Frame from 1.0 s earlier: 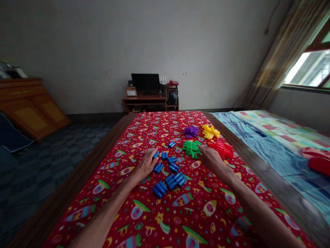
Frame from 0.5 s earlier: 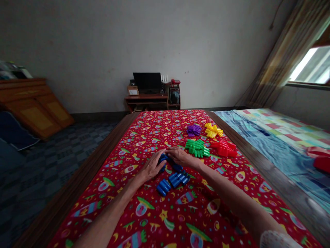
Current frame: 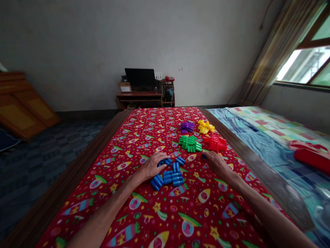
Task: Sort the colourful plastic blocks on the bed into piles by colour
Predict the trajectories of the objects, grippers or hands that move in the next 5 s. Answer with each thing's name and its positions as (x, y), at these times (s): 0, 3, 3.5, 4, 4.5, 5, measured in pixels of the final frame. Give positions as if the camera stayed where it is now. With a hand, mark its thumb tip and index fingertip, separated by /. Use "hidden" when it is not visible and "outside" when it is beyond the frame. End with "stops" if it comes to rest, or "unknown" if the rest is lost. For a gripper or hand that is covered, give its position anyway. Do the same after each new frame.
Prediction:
blue plastic block: hidden (158, 160) (167, 159) (203, 157) hidden hidden
blue plastic block: hidden (155, 171) (155, 171) (155, 173) (167, 164) (206, 165)
left hand: (166, 165)/(170, 158) (160, 164)/(161, 156) (168, 159)/(166, 150) (156, 168)/(154, 166) (167, 164)/(166, 157) (156, 185)/(160, 173)
right hand: (203, 159)/(201, 160) (210, 154)/(210, 156) (183, 164)/(177, 158) (203, 158)/(204, 158) (180, 176)/(176, 158) (208, 169)/(212, 173)

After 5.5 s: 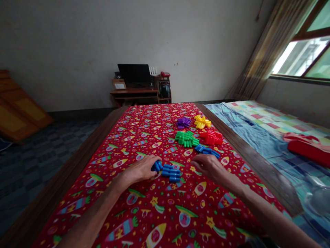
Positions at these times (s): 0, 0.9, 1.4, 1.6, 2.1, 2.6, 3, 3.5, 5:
blue plastic block: (157, 166) (204, 149) hidden hidden hidden hidden hidden hidden hidden
blue plastic block: (167, 170) (167, 170) (159, 167) (160, 166) (159, 167) (178, 163) (192, 158) (207, 153) hidden
blue plastic block: (175, 176) (175, 176) (175, 176) (167, 167) (197, 152) (215, 152) hidden hidden hidden
left hand: (155, 172)/(161, 162) (161, 173)/(167, 163) (161, 173)/(166, 165) (163, 173)/(168, 164) (158, 175)/(162, 163) (176, 172)/(175, 157) (179, 165)/(178, 159) (175, 167)/(177, 167) (135, 150)/(138, 148)
right hand: (194, 164)/(195, 167) (202, 152)/(200, 148) (199, 156)/(201, 159) (193, 156)/(191, 155) (196, 156)/(192, 149) (210, 152)/(205, 147) (188, 162)/(185, 161) (204, 150)/(201, 151) (147, 153)/(148, 154)

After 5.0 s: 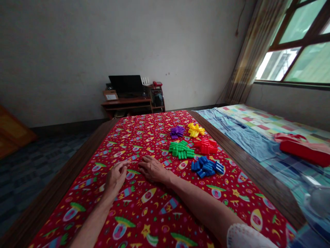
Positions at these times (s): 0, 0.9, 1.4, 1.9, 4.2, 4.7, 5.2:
heap of colourful plastic blocks: (194, 149) (194, 149) (194, 149) (190, 147) (172, 164) (167, 165) (149, 164)
left hand: (126, 167)/(129, 164) (126, 167)/(129, 165) (127, 166)/(131, 164) (127, 167)/(130, 166) (139, 155)/(143, 154) (197, 186)/(202, 174) (161, 180)/(164, 168)
right hand: (138, 170)/(141, 171) (138, 171)/(138, 170) (220, 128)/(209, 130) (202, 125)/(192, 128) (188, 131)/(180, 133) unknown

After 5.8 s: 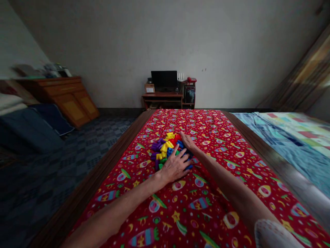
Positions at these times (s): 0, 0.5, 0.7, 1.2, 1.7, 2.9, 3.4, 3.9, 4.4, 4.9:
heap of colourful plastic blocks: (169, 152) (165, 153) (163, 152) (161, 147) (158, 148) (162, 148) (162, 151) (169, 158) (174, 162) (182, 151)
left hand: (190, 170)/(191, 163) (159, 156)/(159, 140) (158, 175)/(157, 147) (157, 139)/(153, 128) (158, 140)/(155, 128) (158, 129)/(163, 128) (152, 126)/(156, 124) (188, 137)/(192, 139) (149, 182)/(145, 156) (192, 165)/(192, 144)
right hand: (179, 130)/(174, 134) (182, 146)/(179, 137) (176, 165)/(174, 145) (166, 128)/(166, 122) (165, 156)/(160, 140) (183, 121)/(179, 126) (175, 125)/(170, 133) (204, 132)/(199, 137) (207, 169)/(202, 152) (200, 165)/(197, 150)

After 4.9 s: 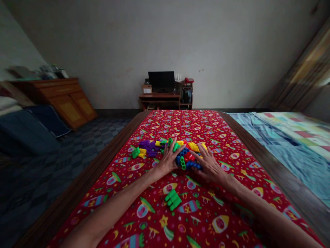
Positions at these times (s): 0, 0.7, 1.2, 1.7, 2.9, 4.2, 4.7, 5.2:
heap of colourful plastic blocks: (174, 153) (175, 150) (189, 153) (188, 155) (185, 155) (182, 151) stops
yellow plastic block: hidden hidden hidden hidden hidden (217, 125) (227, 133) (228, 132)
left hand: (185, 168)/(185, 146) (151, 141)/(152, 137) (180, 137)/(183, 131) (184, 130)/(187, 132) (207, 216)/(219, 207) (161, 140)/(163, 141) stops
right hand: (192, 168)/(189, 152) (192, 157)/(189, 148) (203, 141)/(199, 136) unknown

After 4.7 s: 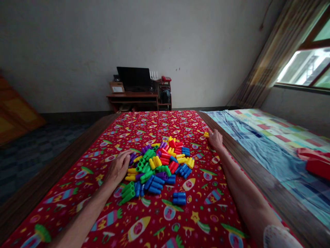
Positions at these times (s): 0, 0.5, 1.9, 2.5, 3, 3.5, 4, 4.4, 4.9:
yellow plastic block: (181, 158) (180, 158) (194, 136) (206, 139) stops
yellow plastic block: (190, 163) (190, 163) (190, 163) (190, 163) (203, 139) (204, 141) stops
yellow plastic block: (172, 152) (172, 152) (172, 152) (172, 152) (172, 152) (172, 152) (188, 136) (194, 138) (202, 141)
yellow plastic block: (157, 161) (157, 161) (157, 161) (157, 161) (157, 161) (157, 161) (157, 161) (156, 162) (157, 145)
left hand: (129, 155)/(134, 154) (129, 156)/(135, 154) (130, 157)/(134, 153) (130, 157)/(134, 153) (130, 157)/(134, 153) (129, 156)/(133, 152) (153, 161)/(156, 157) (158, 162)/(155, 162) (155, 155)/(158, 149)
right hand: (209, 130)/(209, 131) (178, 163)/(171, 160) (197, 137)/(196, 141) (195, 154)/(194, 155) (200, 141)/(199, 138) (185, 145)/(183, 147) (189, 138)/(190, 140) (197, 137)/(197, 136) (175, 142)/(174, 142)

